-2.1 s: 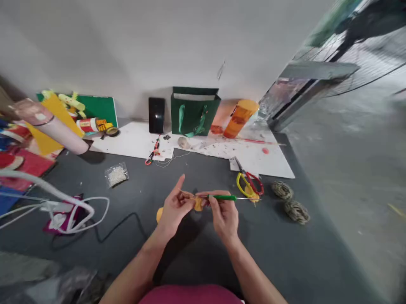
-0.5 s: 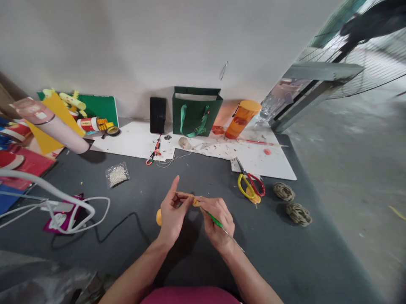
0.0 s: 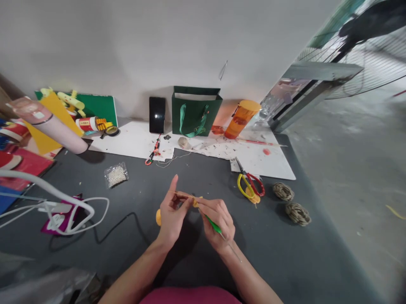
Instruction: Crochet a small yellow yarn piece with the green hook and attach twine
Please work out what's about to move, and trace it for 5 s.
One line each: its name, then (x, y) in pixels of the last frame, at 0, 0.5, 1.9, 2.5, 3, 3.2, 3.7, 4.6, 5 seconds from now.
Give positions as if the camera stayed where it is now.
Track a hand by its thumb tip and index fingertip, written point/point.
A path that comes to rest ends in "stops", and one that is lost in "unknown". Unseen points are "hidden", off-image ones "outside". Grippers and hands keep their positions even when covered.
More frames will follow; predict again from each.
green crochet hook: (214, 225) (219, 216) (223, 200) (222, 202) (222, 201) (223, 199) (220, 204) (227, 195) (226, 207)
left hand: (192, 197)/(176, 175) (196, 201)/(187, 180) (196, 201)/(189, 180) (197, 204)/(190, 179) (197, 203)/(179, 175) (198, 205)/(181, 175) (198, 203)/(182, 175) (196, 202)/(188, 178) (196, 199)/(182, 177)
right hand: (202, 211)/(197, 207) (204, 207)/(201, 204) (212, 199)/(208, 199) (212, 200)/(208, 201) (209, 200)/(205, 200) (211, 199)/(206, 199) (206, 200)/(205, 201) (218, 196)/(215, 197) (214, 204)/(208, 203)

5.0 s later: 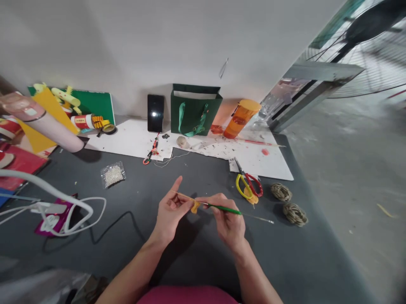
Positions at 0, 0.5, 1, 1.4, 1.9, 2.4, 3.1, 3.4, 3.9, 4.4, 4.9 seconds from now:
green crochet hook: (225, 209) (216, 222) (212, 221) (220, 213) (223, 196) (214, 221) (222, 196) (218, 202) (218, 204) (221, 203) (219, 206)
left hand: (194, 200)/(181, 177) (190, 198)/(174, 175) (194, 201)/(177, 176) (193, 201)/(186, 181) (194, 203)/(190, 182) (195, 203)/(187, 181) (194, 205)/(196, 187) (196, 205)/(192, 184) (197, 206)/(192, 184) (198, 211)/(192, 183) (196, 206)/(190, 182)
right hand: (212, 206)/(207, 204) (203, 210)/(196, 208) (201, 210)/(193, 207) (207, 208)/(202, 203) (214, 198)/(209, 199) (200, 209)/(195, 206) (215, 197)/(210, 199) (208, 201)/(205, 201) (205, 203)/(202, 202) (211, 203)/(206, 201) (206, 205)/(203, 203)

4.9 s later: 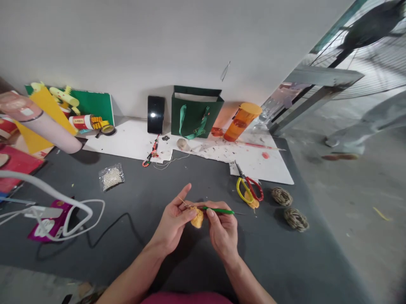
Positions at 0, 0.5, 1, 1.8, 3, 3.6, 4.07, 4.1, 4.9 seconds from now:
green crochet hook: (220, 211) (226, 205) (216, 206) (216, 207) (213, 225) (218, 210) (220, 207) (220, 206) (231, 215)
left hand: (197, 211)/(191, 185) (194, 213)/(197, 190) (200, 219)/(193, 186) (191, 205)/(184, 181) (195, 209)/(181, 181) (195, 209)/(182, 182) (194, 208)/(182, 181) stops
right hand: (207, 209)/(204, 208) (218, 205)/(213, 205) (208, 206)/(206, 205) (206, 207)/(205, 205) (198, 214)/(195, 210) (206, 208)/(202, 207) (210, 206)/(206, 205) (211, 205)/(207, 205) (218, 213)/(213, 210)

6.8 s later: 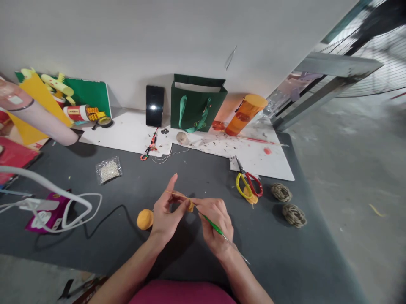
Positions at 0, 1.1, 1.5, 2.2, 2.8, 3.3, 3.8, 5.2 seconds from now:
green crochet hook: (214, 226) (227, 219) (222, 223) (217, 220) (224, 201) (219, 206) (219, 210) (219, 197)
small yellow crochet piece: (191, 206) (194, 211) (193, 211) (196, 211) (190, 214) (194, 212) stops
left hand: (191, 199)/(177, 175) (191, 202)/(182, 177) (190, 202)/(184, 179) (191, 203)/(183, 178) (191, 203)/(190, 182) (192, 202)/(186, 180) (193, 206)/(190, 182) (193, 206)/(186, 180)
right hand: (201, 212)/(194, 208) (211, 213)/(205, 205) (208, 217)/(205, 212) (202, 212)/(199, 209) (217, 202)/(208, 202) (207, 204)/(201, 201) (207, 206)/(201, 204) (212, 197)/(207, 198)

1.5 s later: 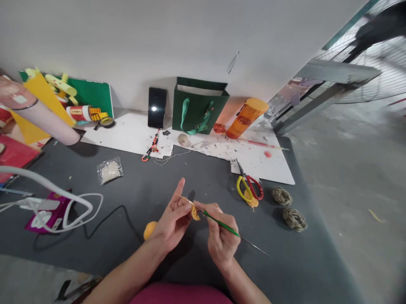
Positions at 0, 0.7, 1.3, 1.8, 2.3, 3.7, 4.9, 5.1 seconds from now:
green crochet hook: (224, 225) (218, 223) (226, 203) (221, 209) (221, 213) (220, 200) (219, 223) (224, 214)
right hand: (209, 219)/(207, 215) (203, 215)/(201, 211) (218, 204)/(210, 205) (209, 206)/(202, 204) (208, 208)/(203, 206) (214, 199)/(209, 200) (207, 214)/(199, 209) (213, 209)/(205, 207)

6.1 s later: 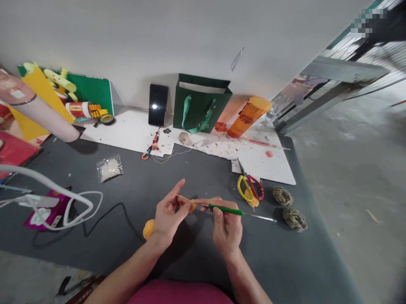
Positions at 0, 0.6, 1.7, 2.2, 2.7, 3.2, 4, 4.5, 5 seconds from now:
green crochet hook: (226, 209) (225, 204) (220, 223) (223, 214) (227, 207) (221, 224) (218, 219) (226, 204) (225, 208)
right hand: (216, 206)/(207, 204) (214, 202)/(208, 202) (208, 215)/(202, 211) (212, 210)/(205, 207) (217, 205)/(209, 204) (208, 216)/(200, 208) (204, 210)/(200, 207) (217, 204)/(210, 203) (216, 206)/(209, 205)

